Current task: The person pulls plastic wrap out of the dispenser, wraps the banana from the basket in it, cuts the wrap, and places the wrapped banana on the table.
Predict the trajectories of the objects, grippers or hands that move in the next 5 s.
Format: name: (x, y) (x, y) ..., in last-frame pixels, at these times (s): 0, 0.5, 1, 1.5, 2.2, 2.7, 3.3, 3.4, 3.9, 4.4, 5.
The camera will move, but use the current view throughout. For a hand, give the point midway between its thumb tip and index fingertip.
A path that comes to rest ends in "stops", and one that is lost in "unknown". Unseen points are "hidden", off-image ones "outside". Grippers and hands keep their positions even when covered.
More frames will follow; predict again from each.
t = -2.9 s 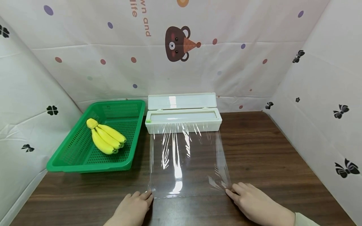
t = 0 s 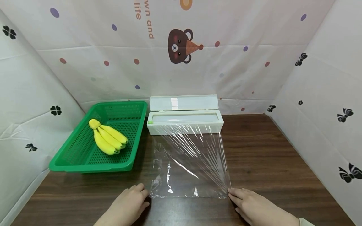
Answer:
left hand: (147, 206) (150, 195) (149, 186) (144, 177) (138, 169) (134, 163) (127, 157) (126, 156) (120, 151) (115, 145) (108, 141)

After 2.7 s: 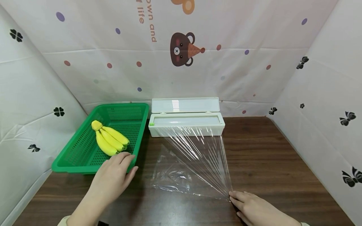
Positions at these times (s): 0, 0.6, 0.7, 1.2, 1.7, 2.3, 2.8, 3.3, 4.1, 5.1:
left hand: (135, 164) (129, 158) (127, 157) (122, 152) (116, 147) (110, 142) (104, 137) (102, 132) (99, 126) (99, 124)

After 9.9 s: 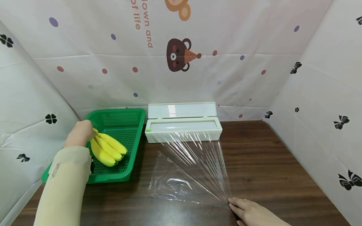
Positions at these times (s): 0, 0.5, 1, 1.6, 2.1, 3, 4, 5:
bunch of yellow bananas: (107, 148) (107, 148) (108, 148) (108, 146) (107, 144) (107, 140) (107, 135) (112, 130)
left hand: (92, 135) (91, 133) (92, 132) (91, 130) (90, 127) (89, 122) (89, 115) (95, 110)

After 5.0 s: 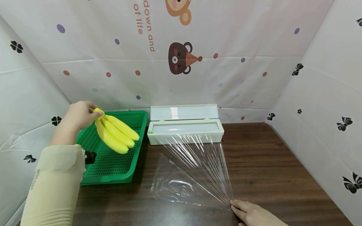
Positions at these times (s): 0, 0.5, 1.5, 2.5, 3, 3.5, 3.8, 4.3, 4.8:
bunch of yellow bananas: (115, 132) (118, 131) (125, 130) (138, 132) (145, 136) (151, 140) (155, 142) (163, 146) (171, 151)
left hand: (99, 112) (102, 111) (110, 109) (123, 111) (129, 115) (135, 119) (139, 121) (146, 126) (154, 132)

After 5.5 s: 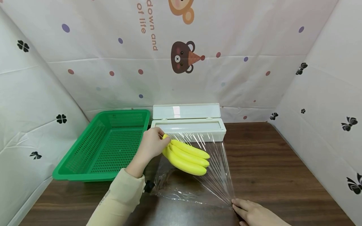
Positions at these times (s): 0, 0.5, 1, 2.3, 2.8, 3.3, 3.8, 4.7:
bunch of yellow bananas: (184, 156) (188, 160) (190, 163) stops
left hand: (167, 139) (170, 144) (171, 148) (168, 154) (169, 154) (167, 154) (164, 162) (160, 189)

